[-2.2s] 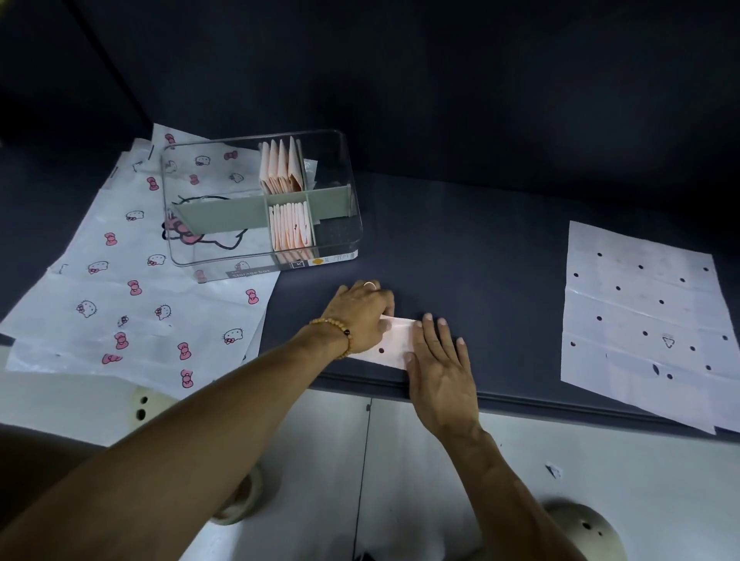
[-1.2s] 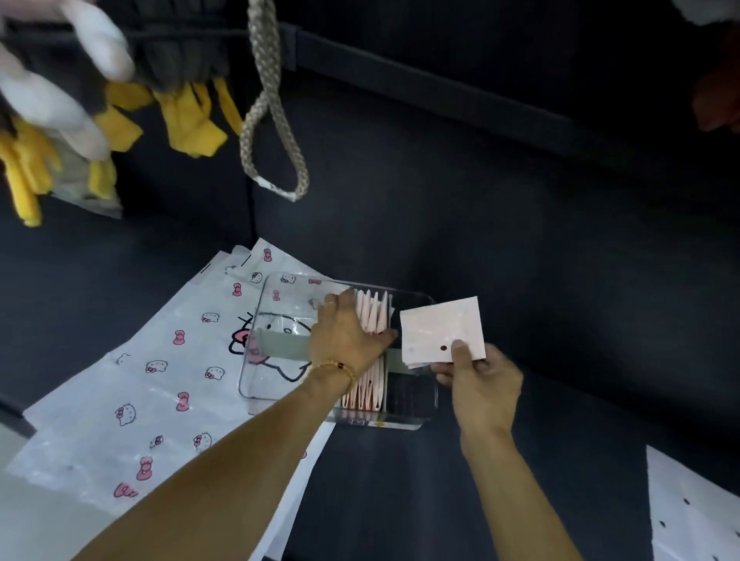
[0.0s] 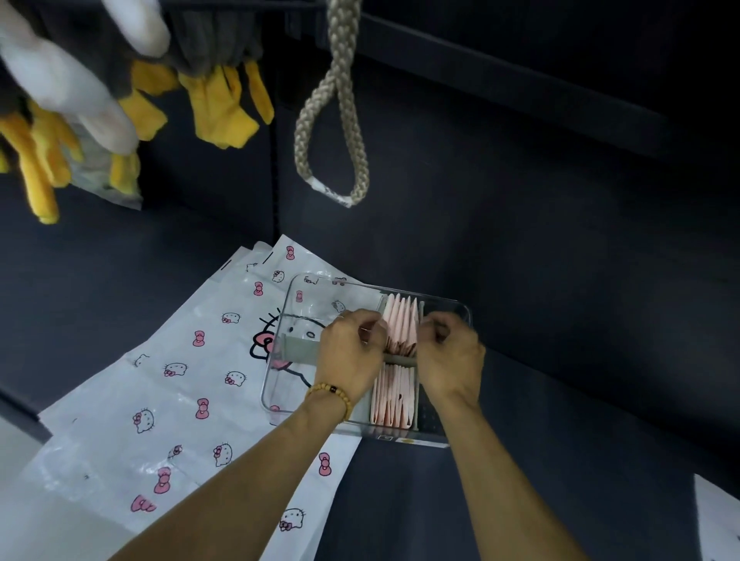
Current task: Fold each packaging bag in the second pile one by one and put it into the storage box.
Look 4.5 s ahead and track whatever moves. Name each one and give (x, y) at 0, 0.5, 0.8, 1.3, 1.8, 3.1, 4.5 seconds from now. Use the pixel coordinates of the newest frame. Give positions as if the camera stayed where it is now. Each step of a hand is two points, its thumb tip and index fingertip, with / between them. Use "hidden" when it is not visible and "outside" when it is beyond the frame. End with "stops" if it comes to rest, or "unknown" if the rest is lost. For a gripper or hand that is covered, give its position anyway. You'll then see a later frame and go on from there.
pink polka-dot packaging bag: (719, 523) (719, 523) (719, 523) outside outside outside outside
left hand: (379, 320)/(382, 316) (523, 477)/(539, 471) outside outside outside outside/(442, 559) outside
right hand: (431, 317)/(424, 311) outside/(702, 558) outside outside outside outside outside

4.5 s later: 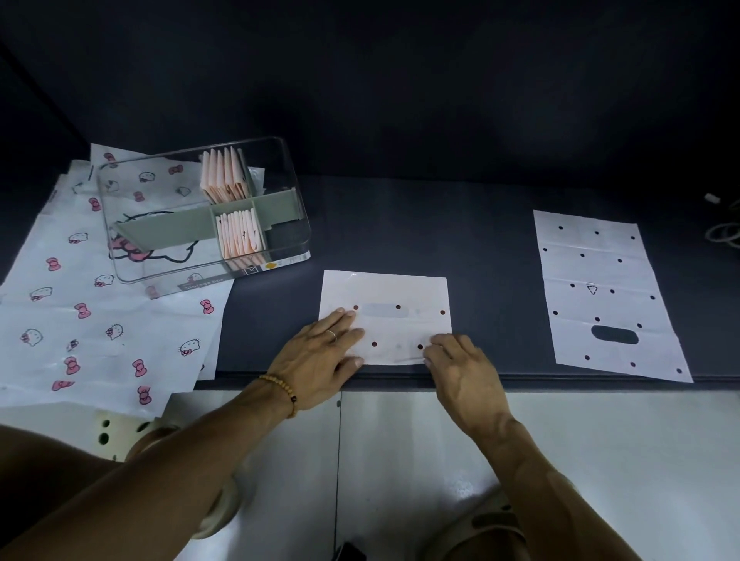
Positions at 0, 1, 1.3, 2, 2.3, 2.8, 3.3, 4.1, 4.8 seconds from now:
pink polka-dot packaging bag: (385, 317) (374, 330) (374, 330) (376, 331) (382, 333) (360, 336) (361, 318) (353, 324) (367, 317)
left hand: (358, 354)/(361, 322) (323, 304)/(303, 322) (314, 308)/(309, 303) (323, 338)/(335, 303) (324, 339)/(335, 304) (323, 391)/(332, 345) (344, 358)/(337, 347) (335, 334)/(342, 306) (353, 327)/(351, 315)
right hand: (440, 371)/(431, 358) (433, 316)/(434, 323) (431, 315)/(435, 326) (351, 347)/(348, 304) (435, 340)/(437, 311) (398, 362)/(395, 341) (368, 343)/(365, 350) (374, 320)/(374, 326) (385, 338)/(401, 316)

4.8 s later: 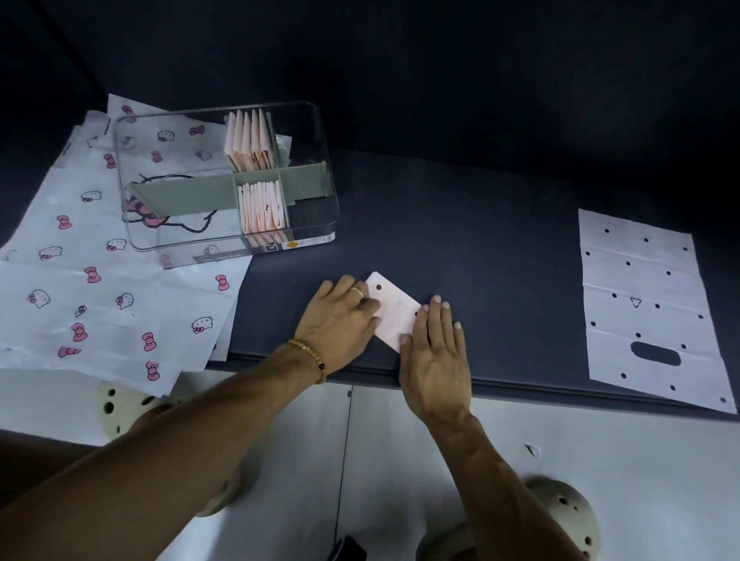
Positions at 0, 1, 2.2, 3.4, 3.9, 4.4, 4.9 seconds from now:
pink polka-dot packaging bag: (392, 310) (396, 317) (285, 100) (243, 126) hidden hidden hidden
pink polka-dot packaging bag: (649, 307) (649, 307) (649, 307) (649, 307) (649, 307) (640, 305) (550, 308)
left hand: (376, 319)/(374, 306) (385, 288)/(404, 260) (264, 143)/(227, 125) (218, 140)/(221, 128) (473, 248)/(481, 243) (612, 359)/(612, 334) (502, 328)/(500, 333)
right hand: (409, 335)/(427, 311) (409, 335)/(425, 310) (319, 128)/(310, 140) (325, 134)/(326, 134) (662, 304)/(648, 300) (656, 384)/(667, 375) (515, 386)/(536, 330)

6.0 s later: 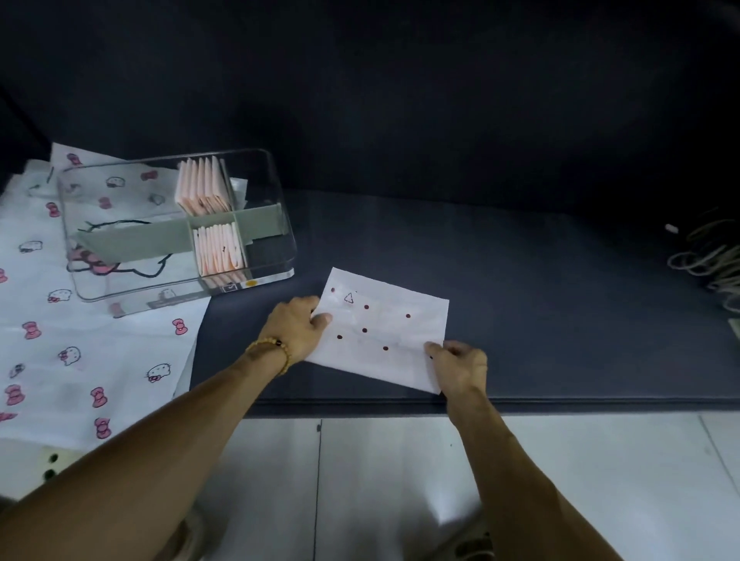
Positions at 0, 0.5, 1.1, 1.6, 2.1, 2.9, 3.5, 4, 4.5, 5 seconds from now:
pink polka-dot packaging bag: (378, 330) (378, 328) (384, 326) (383, 328) (382, 325) (370, 348) (370, 351) (364, 350) (365, 350) (347, 350)
left hand: (326, 309)/(320, 318) (320, 309)/(312, 318) (339, 340)/(346, 314) (338, 340)/(348, 308) (341, 340)/(355, 325) (323, 328)/(305, 336) (315, 321)/(302, 316) (320, 346)/(328, 313) (315, 348)/(327, 312) (306, 414)/(286, 371)
right hand: (429, 345)/(430, 360) (438, 334)/(437, 348) (438, 336)/(437, 351) (357, 354)/(365, 319) (397, 381)/(399, 365) (422, 339)/(433, 348) (421, 337)/(431, 352) (393, 340)/(392, 331) (408, 364)/(411, 337) (375, 391)/(371, 370)

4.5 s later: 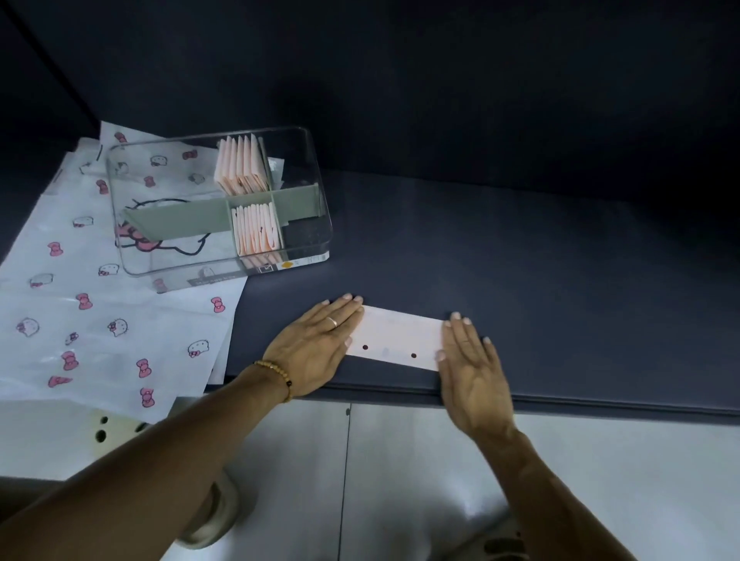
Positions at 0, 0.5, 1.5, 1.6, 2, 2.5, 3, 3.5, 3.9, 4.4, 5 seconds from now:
pink polka-dot packaging bag: (397, 338) (375, 343) (361, 329) (362, 333) (357, 332) (369, 327) (367, 327) (368, 332) (372, 335) (332, 267) (293, 144)
left hand: (348, 333)/(361, 297) (338, 399)/(319, 355) (352, 353)/(350, 353) (342, 341)/(326, 364) (346, 330)/(330, 341) (350, 333)/(350, 322) (388, 333)/(401, 299) (341, 327)/(351, 294) (372, 311)/(370, 298) (323, 250)/(322, 249) (255, 161)/(216, 143)
right hand: (444, 355)/(447, 328) (409, 380)/(405, 359) (387, 344)/(386, 356) (389, 339)/(388, 352) (382, 321)/(387, 327) (404, 321)/(409, 312) (395, 348)/(400, 312) (396, 347)/(402, 315) (397, 346)/(402, 314) (346, 270)/(339, 274) (307, 153)/(299, 147)

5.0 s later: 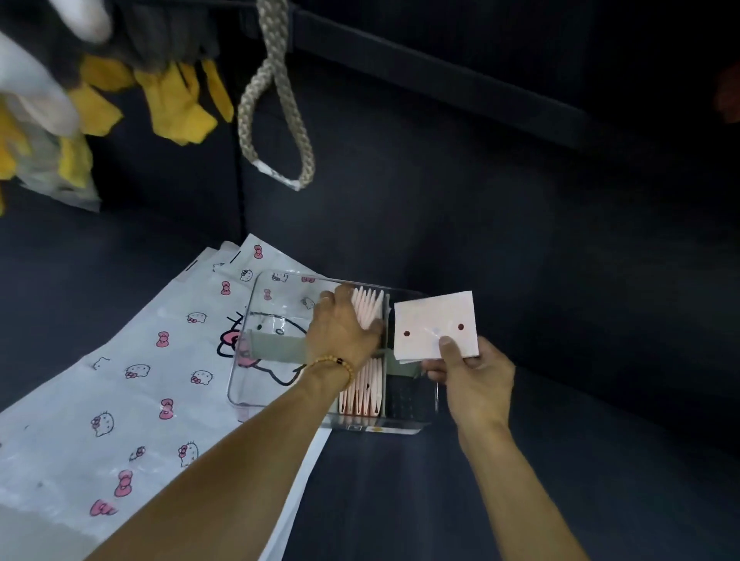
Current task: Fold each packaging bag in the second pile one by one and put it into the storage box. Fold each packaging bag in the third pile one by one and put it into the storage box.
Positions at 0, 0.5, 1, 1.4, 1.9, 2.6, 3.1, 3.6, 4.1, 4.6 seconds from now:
pink polka-dot packaging bag: (436, 326) (378, 309) (380, 312) hidden hidden hidden hidden hidden hidden hidden
clear storage box with green dividers: (335, 350) (335, 350) (335, 350) (341, 352) (493, 391) (554, 408) stops
white Hello Kitty packaging bag: (199, 379) (199, 379) (199, 379) (199, 379) (199, 379) (199, 379) (234, 389) (360, 449) (347, 443) (342, 506)
left hand: (381, 317)/(350, 289) (357, 314)/(346, 301) (350, 318)/(343, 303) (239, 358)/(246, 342) (401, 380)/(410, 366) (335, 423)/(338, 409) (184, 535)/(201, 441) (266, 498)/(268, 504) (291, 488)/(252, 504) (257, 513)/(246, 500)
right hand: (446, 337)/(443, 333) (371, 325)/(377, 321) (373, 325)/(378, 319) (434, 385)/(430, 373) (594, 449)/(592, 439) (438, 431)/(444, 418) (256, 490)/(251, 485) (488, 556)/(461, 511) (437, 526)/(440, 532) (476, 528)/(470, 540)

